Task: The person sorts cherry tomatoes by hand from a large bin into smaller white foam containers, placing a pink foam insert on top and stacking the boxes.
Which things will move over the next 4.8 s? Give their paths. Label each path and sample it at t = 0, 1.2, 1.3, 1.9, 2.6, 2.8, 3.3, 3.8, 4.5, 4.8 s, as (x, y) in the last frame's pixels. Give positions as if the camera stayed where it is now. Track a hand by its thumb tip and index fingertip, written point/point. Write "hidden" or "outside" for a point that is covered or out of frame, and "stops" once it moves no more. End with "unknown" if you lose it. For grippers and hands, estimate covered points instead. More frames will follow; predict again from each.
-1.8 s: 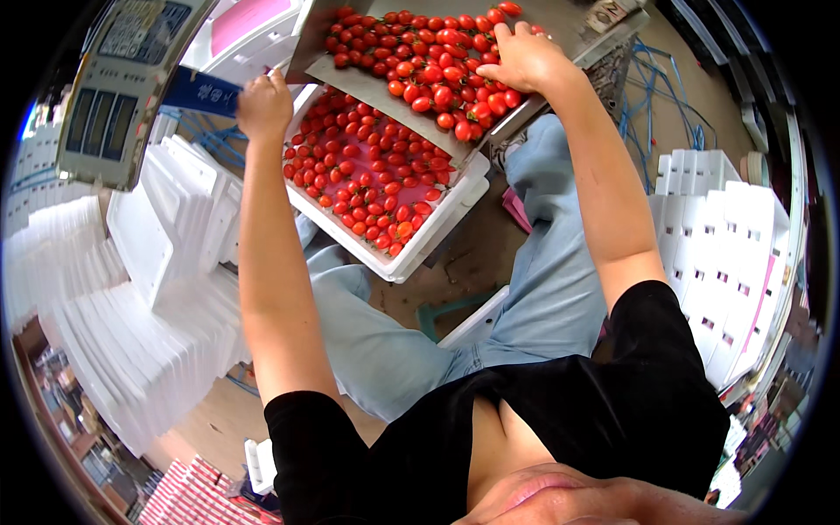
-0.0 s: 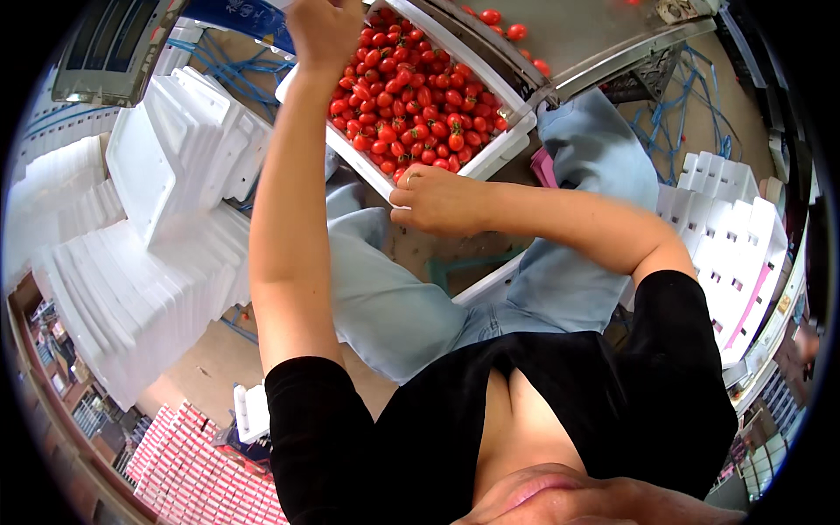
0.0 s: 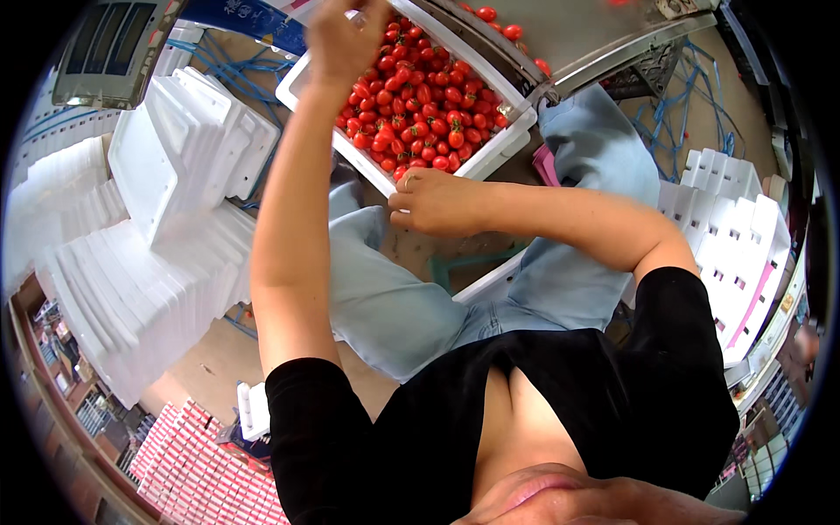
handful of cherry tomatoes: hidden hidden hidden hidden (412, 228) (428, 193) (452, 159) (454, 195) (455, 225) (455, 226)
left hand: outside (447, 85)/(432, 62) (407, 48)/(394, 42) (362, 119)/(357, 111) (374, 79)/(363, 67) (378, 93)/(371, 86) (420, 130)/(420, 118) (431, 136)/(421, 122) (455, 115)/(469, 85) (409, 74)/(406, 42)
right hand: (420, 223)/(415, 218) (441, 244)/(439, 238) (439, 246)/(438, 240) (390, 172)/(387, 184) (393, 213)/(390, 223) (417, 144)/(400, 176) (441, 128)/(436, 145) (445, 183)/(432, 168) (430, 210)/(429, 218) (431, 213)/(430, 219)

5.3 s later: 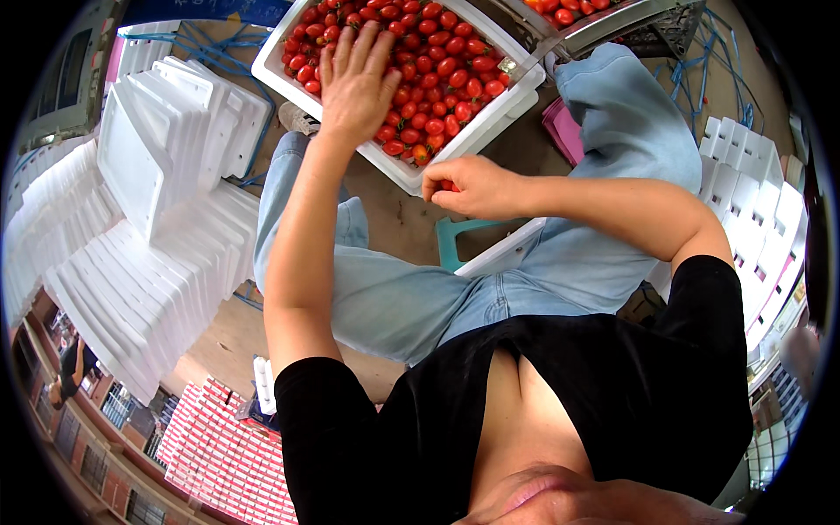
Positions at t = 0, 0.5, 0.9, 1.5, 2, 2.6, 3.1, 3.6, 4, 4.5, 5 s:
handful of cherry tomatoes: (445, 188) (443, 185) (441, 183) (437, 179) (439, 177) (482, 161) (723, 43) hidden hidden hidden hidden
left hand: (398, 72)/(396, 35) (386, 90)/(382, 74) (393, 85)/(379, 74) (375, 39)/(339, 10) (319, 45)/(315, 39) (490, 155)/(499, 136) (463, 106)/(462, 72) (406, 55)/(390, 26) (432, 71)/(411, 40) outside outside
right hand: (437, 199)/(433, 197) (471, 122)/(465, 113) (434, 119)/(428, 109) (414, 135)/(396, 162) (413, 155)/(401, 163) (480, 100)/(449, 114) unknown

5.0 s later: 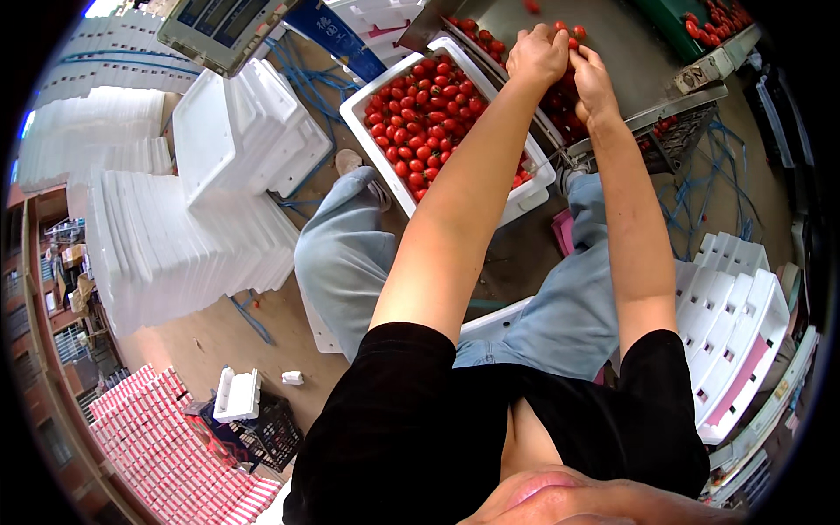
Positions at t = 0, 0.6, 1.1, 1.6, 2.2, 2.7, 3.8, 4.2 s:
double handful of cherry tomatoes: (566, 72) (451, 109) hidden hidden hidden hidden hidden hidden
left hand: (567, 35)/(552, 35) (430, 72)/(438, 63) (334, 108)/(355, 105) (387, 109)/(394, 106) (439, 134)/(431, 115) (459, 179)/(456, 155) (393, 139)/(389, 128) (450, 180)/(449, 164)
right hand: (566, 48)/(572, 41) (449, 92)/(446, 69) (530, 63)/(536, 45) (556, 112)/(547, 82) (547, 122)/(539, 106) (541, 112)/(530, 92) (543, 79)/(540, 60) (548, 101)/(532, 72)

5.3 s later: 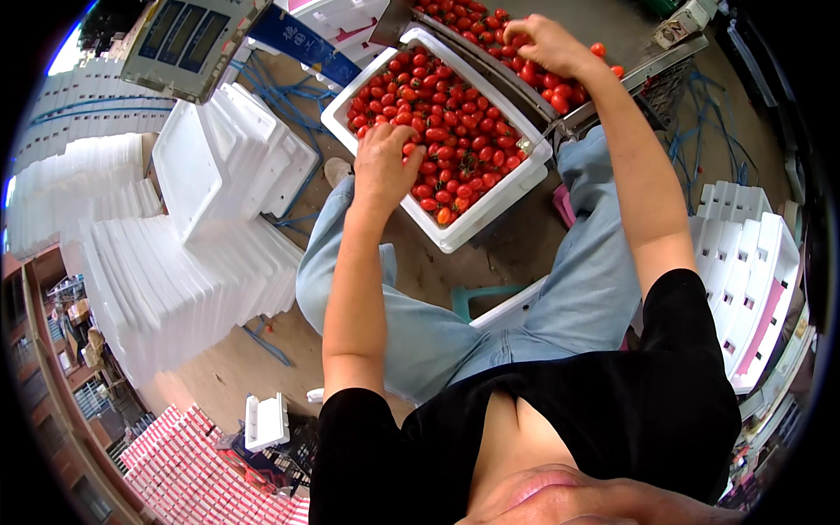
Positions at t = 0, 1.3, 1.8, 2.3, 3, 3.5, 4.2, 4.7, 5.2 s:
pink foam sheet: hidden hidden hidden hidden hidden hidden (667, 200) (714, 220) (416, 118)
small handful of cherry tomatoes: hidden hidden hidden (406, 119) (441, 96) (399, 142) (479, 132) (525, 43) hidden
left hand: (421, 148)/(413, 133) (411, 146)/(387, 115) (457, 143)/(445, 120) (421, 108)/(417, 103) (422, 71)/(443, 65) (416, 133)/(403, 114) (467, 102)/(476, 100) (546, 35)/(520, 24) (433, 180)/(419, 159)
right hand: (520, 51)/(507, 41) (535, 10)/outside (587, 37)/(583, 19) (576, 210)/(575, 208) (546, 210)/(546, 208) (601, 218)/(600, 215) (665, 214)/(663, 207) (713, 227)/(718, 213) (402, 125)/(412, 118)

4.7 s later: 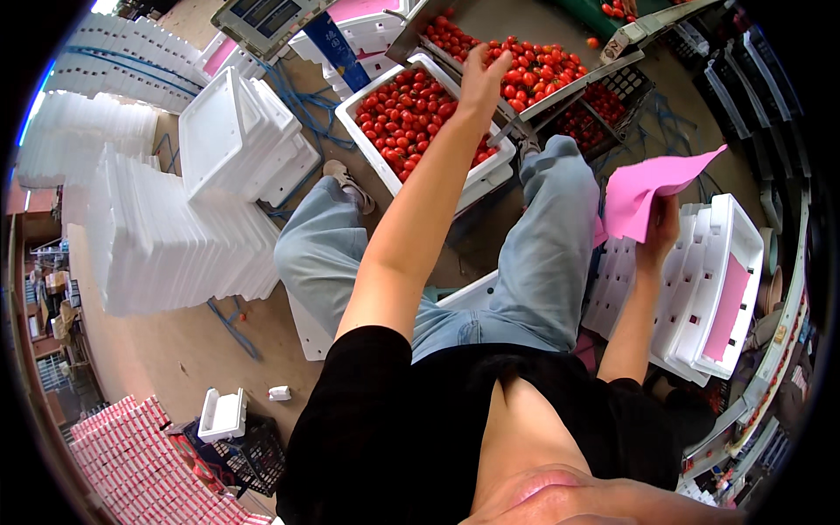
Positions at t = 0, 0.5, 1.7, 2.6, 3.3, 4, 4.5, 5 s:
white foam box of tomatoes: (423, 129) (423, 129) (421, 142) (424, 149) (424, 149) (434, 157) (329, 303) (352, 484)
pink foam sheet: (652, 188) (409, 108) (411, 135) (394, 156) (427, 140) hidden hidden hidden
white foam lid: (211, 131) (211, 131) (211, 131) (203, 135) (336, 192) (420, 148) (299, 315) (343, 492)
left hand: (506, 51)/(493, 47) (415, 157)/(406, 144) (393, 154)/(358, 146) (246, 145)/(226, 143) (288, 304)/(300, 279) (394, 164)/(400, 165) (287, 349)/(296, 319) (370, 510)/(362, 494)
right hand: (653, 195)/(656, 182) (398, 112)/(405, 110) (439, 99)/(469, 86) (427, 163)/(428, 123) (381, 174)/(387, 159) (461, 111)/(466, 119) (277, 204)/(267, 174) (342, 220)/(335, 201)

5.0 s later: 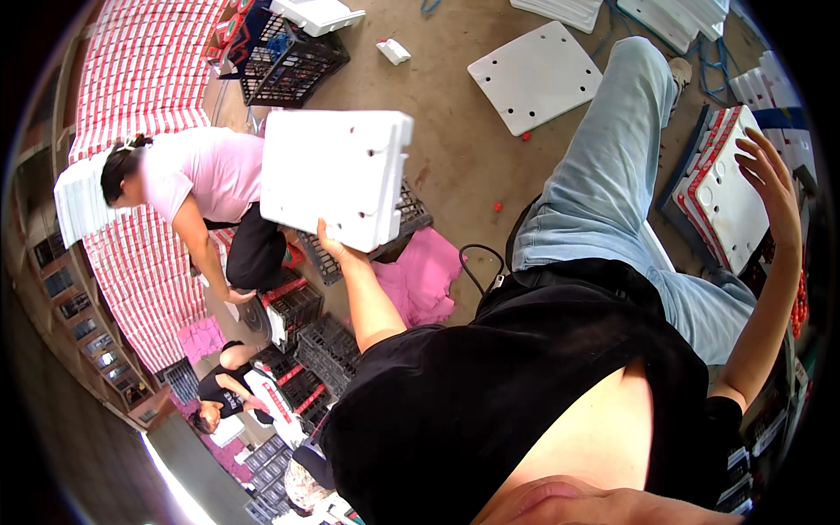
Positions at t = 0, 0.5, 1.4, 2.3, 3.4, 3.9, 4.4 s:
white foam lid: (331, 177) (346, 194) hidden hidden hidden hidden hidden
white foam box with pink liner: (656, 484) (656, 484) (645, 488) (719, 160) (744, 186) (738, 177) (738, 177)
metal chute gate: (799, 241) (799, 241) (799, 241) (799, 241) (789, 223) (765, 200) (766, 198)
left hand: (320, 220)/(332, 199) (379, 176)/(380, 176) (751, 129)/(766, 122) (692, 78)/(686, 76) unknown
right hand: (758, 151)/(746, 128) (774, 212)/(767, 199) (669, 467)/(669, 482) (664, 191)/(699, 156) (702, 192)/(708, 173) (749, 217)/(760, 206) (793, 286)/(800, 281)

